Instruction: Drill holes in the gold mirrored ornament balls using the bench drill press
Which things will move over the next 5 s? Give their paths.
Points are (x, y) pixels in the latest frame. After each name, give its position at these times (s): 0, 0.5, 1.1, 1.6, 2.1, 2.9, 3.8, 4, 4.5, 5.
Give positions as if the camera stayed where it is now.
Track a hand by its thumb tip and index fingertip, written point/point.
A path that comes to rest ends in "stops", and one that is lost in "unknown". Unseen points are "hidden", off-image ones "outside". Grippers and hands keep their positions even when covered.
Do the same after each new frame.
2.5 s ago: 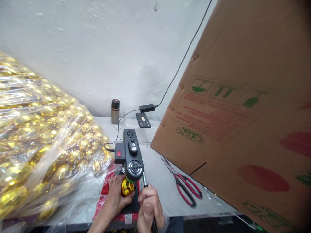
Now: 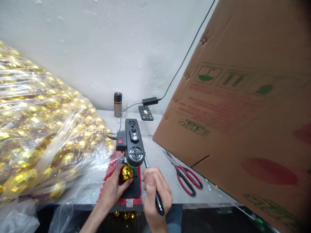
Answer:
drill press feed lever with black grip: (153, 183) (152, 186) (151, 190) (151, 191) (150, 187) (154, 181) (152, 185) stops
gold mirrored ornament ball: (127, 173) (129, 176) (130, 177) (130, 177) (129, 176) (127, 188) hidden hidden hidden hidden
left hand: (128, 177)/(125, 165) (131, 182)/(130, 167) (131, 184)/(131, 168) (132, 183)/(131, 169) (131, 181)/(130, 169) (129, 196)/(126, 175) (110, 167)/(111, 167) (108, 172)/(110, 172) (107, 175)/(113, 174) (104, 174)/(112, 175)
right hand: (149, 175)/(141, 187) (149, 179)/(143, 193) (149, 188)/(140, 195) (149, 189)/(140, 196) (147, 188)/(140, 193) (149, 170)/(143, 183) (149, 174)/(142, 190) stops

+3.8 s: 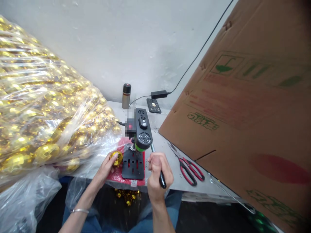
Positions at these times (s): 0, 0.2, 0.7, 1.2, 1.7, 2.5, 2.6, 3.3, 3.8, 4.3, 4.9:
gold mirrored ornament ball: (117, 159) (116, 160) (116, 163) (114, 162) (114, 160) (129, 160) (131, 159) (134, 161) stops
left hand: (117, 152)/(118, 153) (116, 156)/(117, 157) (115, 158)/(120, 158) (112, 158)/(119, 159) (111, 156)/(119, 157) (134, 163)/(127, 153) (134, 163)/(128, 152) (139, 168)/(136, 157) (138, 169)/(137, 157) stops
right hand: (156, 157)/(148, 170) (155, 157)/(148, 169) (155, 158)/(148, 169) (155, 157)/(149, 168) (155, 158)/(148, 169) (155, 160)/(147, 169) (155, 160)/(147, 169) (155, 160)/(148, 169) (154, 165)/(147, 174) (154, 169)/(147, 176) (156, 168)/(147, 175)

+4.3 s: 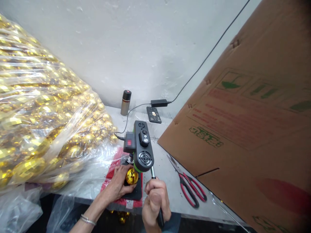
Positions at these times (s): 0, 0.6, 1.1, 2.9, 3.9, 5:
right hand: (154, 192)/(145, 199) (156, 193)/(145, 200) (154, 192)/(144, 200) (156, 181)/(149, 194) (157, 183)/(148, 194) (155, 192)/(144, 200)

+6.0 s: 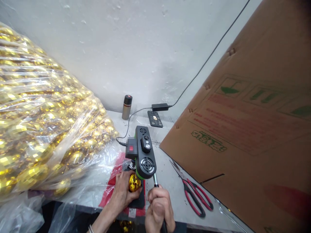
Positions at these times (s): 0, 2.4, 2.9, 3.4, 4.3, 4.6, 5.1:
gold mirrored ornament ball: hidden hidden hidden (114, 168) (129, 179) (133, 181) (134, 183)
left hand: (136, 188)/(135, 178) (97, 153)/(103, 147) unknown

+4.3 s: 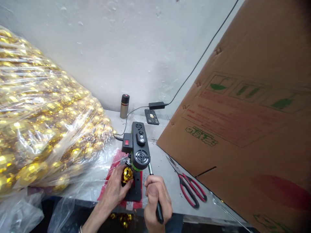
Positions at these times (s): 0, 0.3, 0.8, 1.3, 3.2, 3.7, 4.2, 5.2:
gold mirrored ornament ball: (127, 175) (130, 177) (132, 178) (132, 179) hidden hidden hidden hidden
gold mirrored ornament ball: hidden hidden hidden hidden hidden hidden (108, 159) (129, 180)
left hand: (129, 178)/(128, 167) (132, 181)/(132, 168) (135, 184)/(133, 174) (135, 184)/(133, 174) (95, 163)/(101, 158) unknown
right hand: (153, 184)/(144, 197) (153, 185)/(145, 197) (153, 189)/(143, 199) (154, 191)/(144, 200) unknown

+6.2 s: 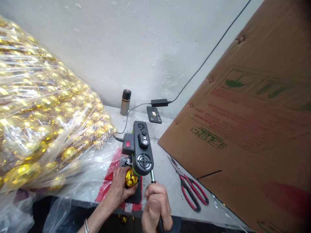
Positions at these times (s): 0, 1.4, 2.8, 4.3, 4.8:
drill press feed lever with black grip: (156, 201) (155, 194) hidden (159, 200) (161, 201)

